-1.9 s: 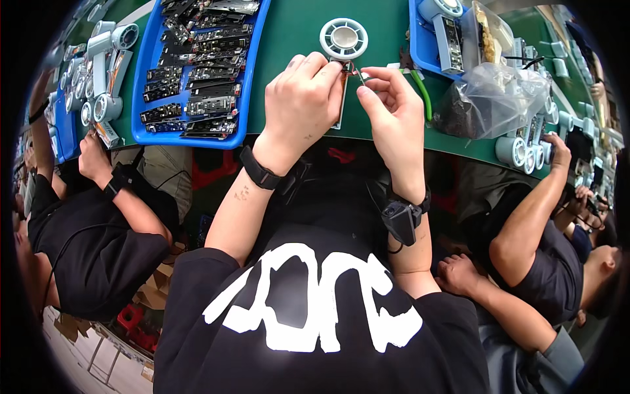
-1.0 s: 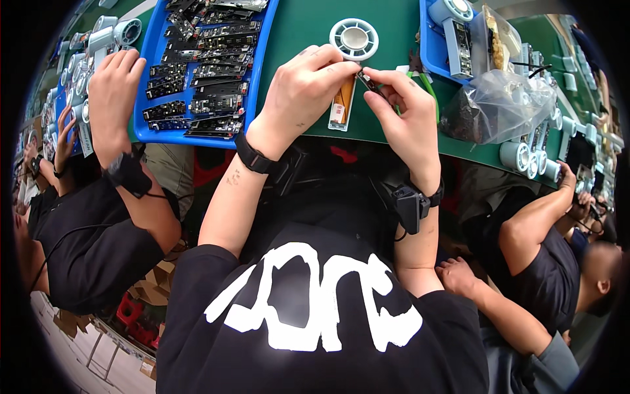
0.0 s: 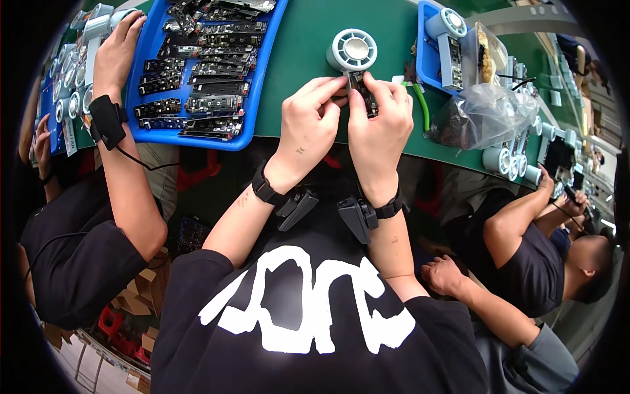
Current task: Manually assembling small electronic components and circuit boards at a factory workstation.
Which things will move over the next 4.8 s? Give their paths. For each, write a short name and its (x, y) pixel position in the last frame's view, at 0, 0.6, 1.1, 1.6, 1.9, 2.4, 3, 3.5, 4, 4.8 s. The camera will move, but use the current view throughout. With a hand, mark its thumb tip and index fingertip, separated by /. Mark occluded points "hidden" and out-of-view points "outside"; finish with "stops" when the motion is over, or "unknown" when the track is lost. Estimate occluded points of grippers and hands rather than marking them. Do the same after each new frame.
light blue handheld fan housing: (354, 69) (357, 72) outside outside hidden hidden hidden hidden hidden hidden
light blue handheld fan housing: hidden outside outside outside (352, 79) (346, 94) (357, 85) (366, 88) stops
narrow black circuit board: hidden hidden hidden hidden hidden hidden hidden (300, 125) (313, 143) (324, 125)
left hand: (334, 97)/(346, 78) (323, 117)/(332, 104) outside outside (327, 59)/(373, 41) (253, 11)/outside outside (290, 97)/(289, 80) (321, 151)/(324, 120) (344, 121)/(347, 113)
right hand: (356, 92)/(367, 76) (353, 103)/(364, 80) outside outside outside (356, 120)/(372, 96) (352, 115)/(373, 87) (318, 151)/(329, 118) (376, 123)/(382, 106) (359, 110)/(365, 99)

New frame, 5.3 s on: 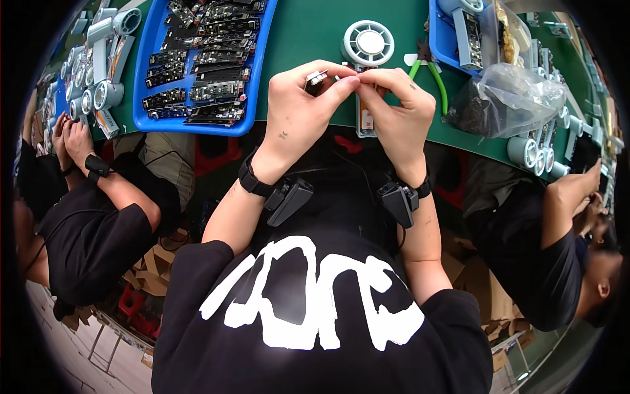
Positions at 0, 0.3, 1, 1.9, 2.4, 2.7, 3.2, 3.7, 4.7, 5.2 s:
narrow black circuit board: (316, 81) (296, 79) (316, 98) (334, 86) (337, 91) (343, 89) (368, 124) (399, 121) (401, 119) (398, 113)
left hand: (351, 77)/(352, 72) (331, 73)/(339, 75) (327, 73)/(337, 63) (344, 87)/(347, 69) (341, 93)/(350, 70) (350, 97)/(356, 73) (349, 124)/(371, 102) (366, 92)/(372, 81) (383, 93)/(384, 86) (384, 90)/(388, 82)
right hand: (355, 86)/(360, 75) (352, 78)/(356, 70) (356, 78)/(358, 70) (353, 82)/(354, 76) (351, 86)/(357, 78) (352, 83)/(358, 73) (359, 135)/(384, 99) (398, 121)/(401, 81) (403, 117)/(398, 79) (396, 116)/(400, 78)

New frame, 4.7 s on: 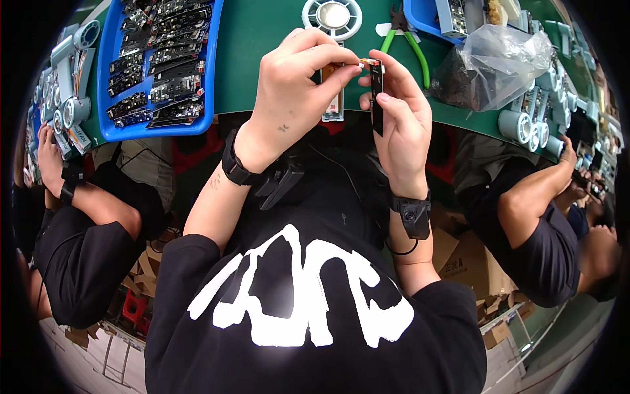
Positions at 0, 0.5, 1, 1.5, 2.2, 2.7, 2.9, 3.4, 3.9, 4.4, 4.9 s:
narrow black circuit board: (377, 97) (373, 90) (372, 85) (373, 81) (380, 84) (375, 80) (378, 79) (374, 79) (370, 76) (365, 77) (360, 75)
left hand: (354, 69)/(353, 61) (355, 65)/(358, 56) (354, 74)/(358, 65) (353, 75)/(350, 67) (315, 51)/(307, 37) (343, 67)/(342, 57) (342, 65)/(343, 55) (347, 67)/(349, 57) (349, 68)/(350, 57) (351, 68)/(352, 58) (340, 72)/(343, 53)
right hand: (379, 94)/(371, 52) (370, 94)/(372, 51) (366, 95)/(374, 58) (379, 94)/(363, 57) (374, 85)/(372, 51) (366, 87)/(373, 54) (367, 89)/(374, 56) (364, 88)/(374, 56) (362, 86)/(372, 54) (359, 87)/(365, 53) (354, 88)/(358, 54)

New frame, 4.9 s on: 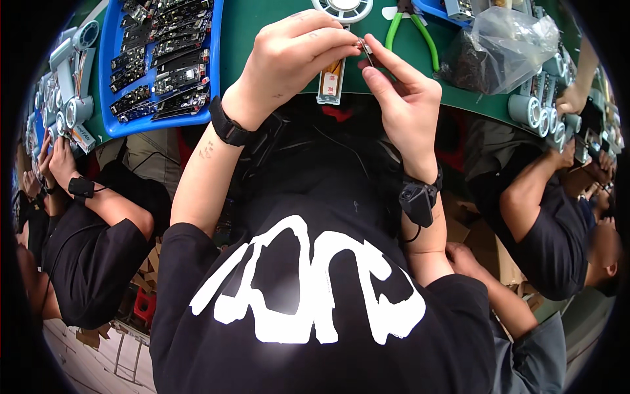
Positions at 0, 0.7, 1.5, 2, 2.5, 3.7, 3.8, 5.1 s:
narrow black circuit board: (369, 57) (371, 53) (376, 70) (359, 51) (356, 53) hidden hidden hidden
light blue handheld fan housing: (62, 62) (62, 62) (62, 62) (62, 62) (62, 62) (62, 62) (62, 62) (75, 58)
left hand: (349, 54)/(351, 35) (344, 50)/(333, 26) (334, 31)/(333, 22) (322, 47)/(337, 30) (321, 52)/(328, 34) (326, 59)/(335, 37) (326, 58)/(335, 36) (86, 54)/(70, 65)
right hand: (364, 70)/(366, 36) (368, 56)/(364, 30) (369, 48)/(360, 34) (352, 54)/(358, 36) (345, 49)/(357, 32) unknown

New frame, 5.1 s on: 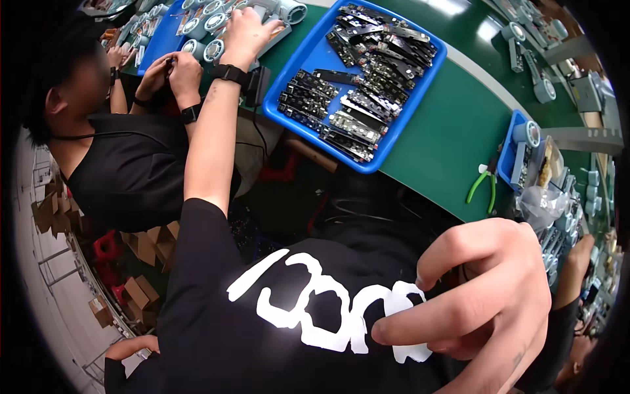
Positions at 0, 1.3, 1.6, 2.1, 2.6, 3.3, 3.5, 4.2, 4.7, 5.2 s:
light blue handheld fan housing: (259, 17) (461, 169) (467, 167) stops
narrow black circuit board: hidden hidden hidden (406, 119) (425, 169) (434, 172) (432, 166) (433, 172) (456, 208) (476, 196)
left hand: (267, 24)/(245, 15) (402, 122)/(407, 109) (383, 109)/(392, 102) (393, 84)/(397, 83) (432, 139)/(439, 149) (444, 153)/(447, 157) (439, 162)/(445, 155) (435, 172)/(449, 161) (435, 196)/(455, 184) (449, 188)/(460, 183)
right hand: (456, 350)/(416, 383) (461, 164)/(475, 149) (477, 172)/(490, 157) (454, 180)/(464, 168) (449, 165)/(453, 160) (447, 163)/(452, 162) (447, 163)/(452, 162) (448, 168)/(453, 166) (454, 202)/(476, 184) (481, 202)/(480, 180)

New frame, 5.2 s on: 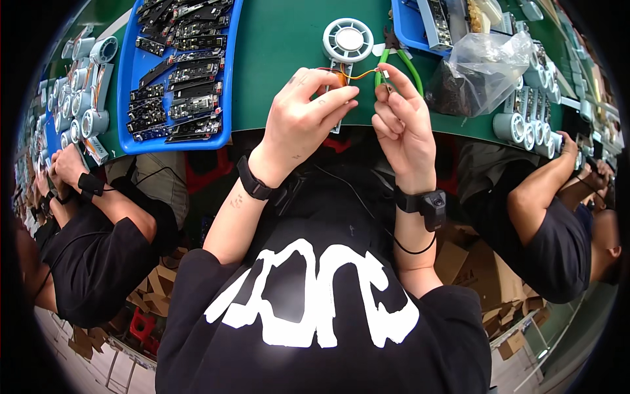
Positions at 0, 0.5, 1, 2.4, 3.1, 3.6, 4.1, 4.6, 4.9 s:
narrow black circuit board: (387, 91) (382, 109) (382, 106) (380, 102) (379, 105) (368, 100) (362, 90) (371, 87) (374, 97)
left hand: (345, 99)/(352, 86) (353, 75)/(351, 70) (357, 79)/(356, 68) (363, 87)/(365, 81) (361, 95)/(363, 87) (350, 94)/(352, 86) (343, 91)/(336, 88) (346, 83)/(345, 78) (348, 91)/(348, 84)
right hand: (398, 95)/(382, 67) (386, 96)/(372, 74) (382, 99)/(375, 71) (372, 107)/(381, 81) (372, 111)/(378, 83) (361, 111)/(367, 88) (352, 99)/(359, 76) (367, 96)/(369, 70) (368, 107)/(369, 79)

